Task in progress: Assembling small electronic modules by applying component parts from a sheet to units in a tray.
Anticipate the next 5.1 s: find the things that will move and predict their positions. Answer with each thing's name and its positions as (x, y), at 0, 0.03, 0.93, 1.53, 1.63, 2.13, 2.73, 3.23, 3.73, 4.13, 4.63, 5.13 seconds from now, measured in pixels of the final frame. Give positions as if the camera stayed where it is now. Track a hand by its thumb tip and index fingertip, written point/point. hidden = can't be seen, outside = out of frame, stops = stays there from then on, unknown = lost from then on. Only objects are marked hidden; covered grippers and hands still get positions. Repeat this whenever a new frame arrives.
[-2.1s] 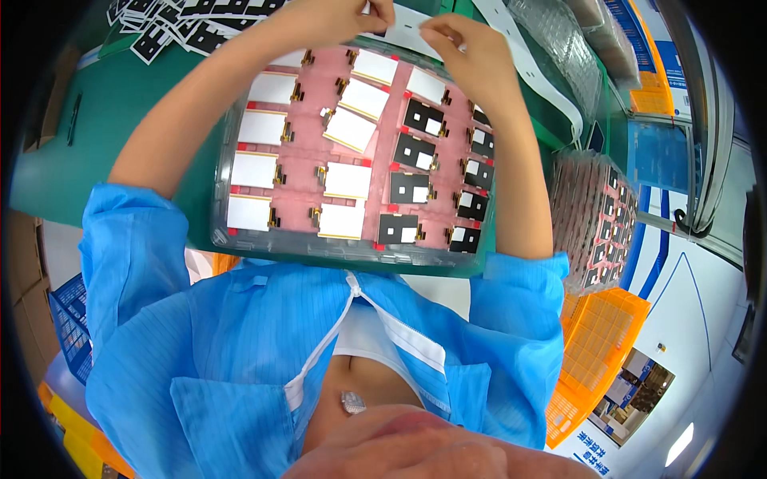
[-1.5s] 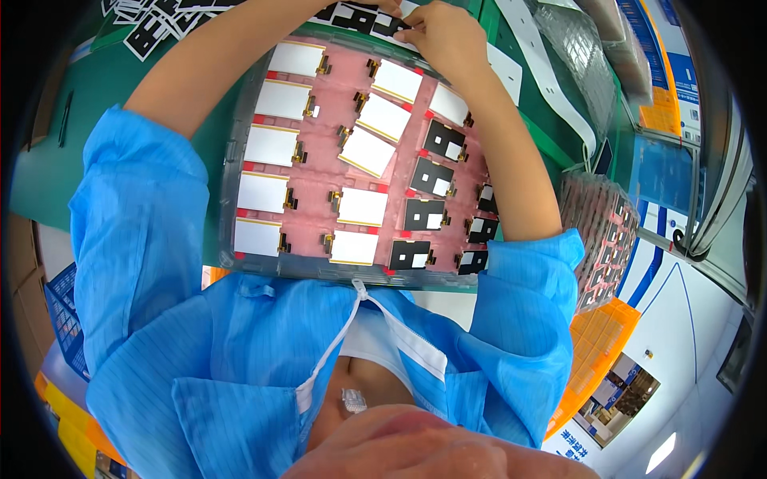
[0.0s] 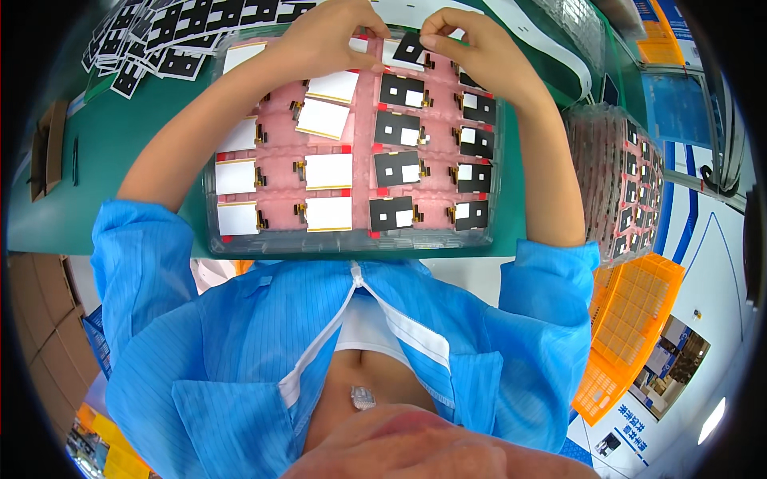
left hand: (372, 70)/(374, 40) (372, 70)/(374, 40) (371, 71)/(372, 39) (369, 73)/(373, 41) (373, 73)/(379, 41) (378, 79)/(385, 45) (380, 76)/(389, 43) (374, 67)/(385, 42) (383, 58)/(391, 34) outside (300, 13)/outside (306, 13)/outside
right hand: (425, 46)/(427, 38) (422, 44)/(425, 39) (406, 43)/(413, 49) (404, 45)/(413, 50) (404, 45)/(413, 50) (403, 46)/(412, 48) (403, 48)/(407, 47) (403, 51)/(418, 44) (413, 41)/(434, 38) outside (323, 4)/outside outside

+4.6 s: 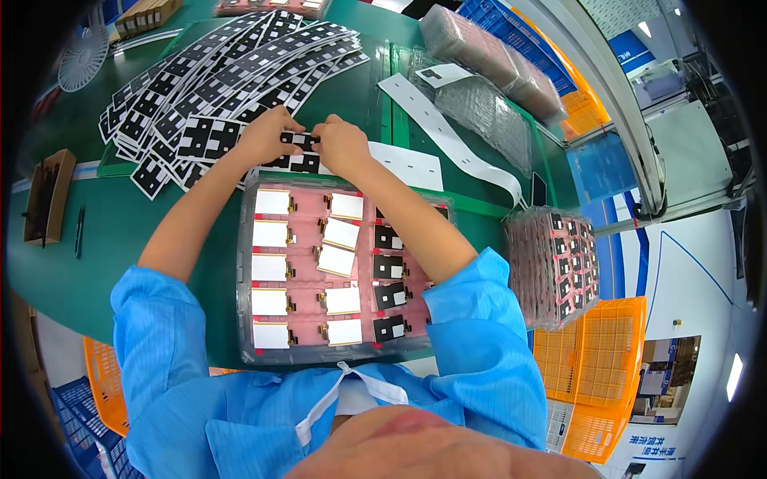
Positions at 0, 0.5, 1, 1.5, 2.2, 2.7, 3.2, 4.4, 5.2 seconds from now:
black die-cut adhesive film: (304, 141) (316, 144) (486, 202) (489, 247) (505, 234) (495, 241) (493, 239) (372, 340) (374, 339)
left hand: (297, 155)/(300, 133) (301, 155)/(303, 133) (296, 131)/(299, 125) (245, 122)/(240, 135) (221, 174)/(211, 147) (223, 175)/(213, 148) (221, 173)/(213, 146) (321, 349)/(324, 326) (345, 340)/(341, 336)
right hand: (316, 148)/(315, 138) (326, 141)/(333, 136) (479, 206)/(490, 196) (485, 250)/(492, 243) (485, 249)/(507, 240) (486, 249)/(506, 242) (483, 247)/(506, 240) (386, 317)/(388, 309) (384, 321)/(389, 310)

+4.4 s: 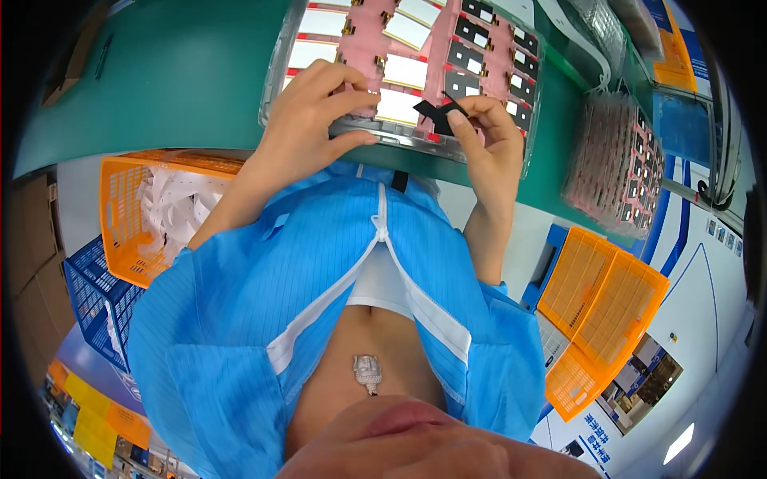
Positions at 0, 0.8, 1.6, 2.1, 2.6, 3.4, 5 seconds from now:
black die-cut adhesive film: (437, 115) (446, 97) (584, 141) (573, 128) (549, 120) (523, 104) hidden
left hand: (362, 137)/(375, 103) (399, 119)/(396, 110) outside outside outside (368, 13)/(354, 12) (367, 130)/(386, 88)
right hand: (453, 114)/(457, 104) (455, 106)/(464, 95) (580, 148)/(586, 145) (577, 146)/(579, 141) (578, 137)/(582, 132) (540, 113)/(541, 107) unknown

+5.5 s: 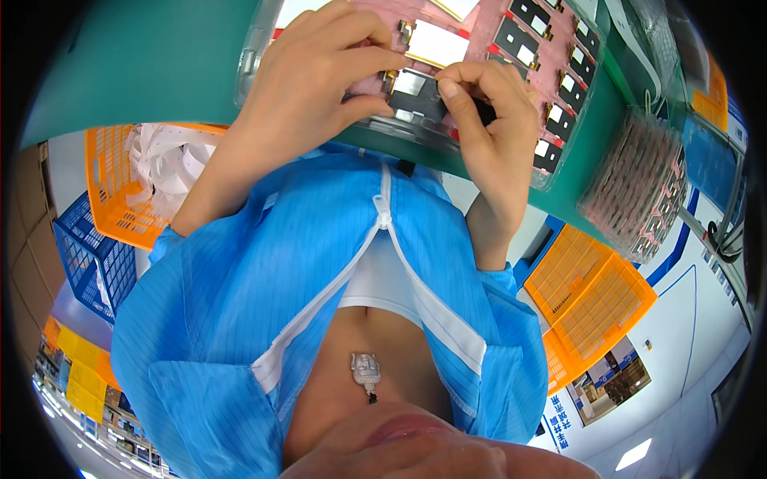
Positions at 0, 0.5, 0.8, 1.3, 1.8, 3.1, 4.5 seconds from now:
black die-cut adhesive film: hidden hidden hidden hidden hidden outside (441, 49)
left hand: (374, 107)/(405, 61) (374, 104)/(404, 59) (373, 103)/(401, 59) (373, 102)/(395, 66) (368, 102)/(393, 53) outside (383, 59)/(420, 18)
right hand: (442, 85)/(443, 85) (436, 85)/(439, 80) (427, 87)/(435, 82) (443, 87)/(457, 88) (495, 66)/(507, 63) outside (465, 55)/(468, 40)

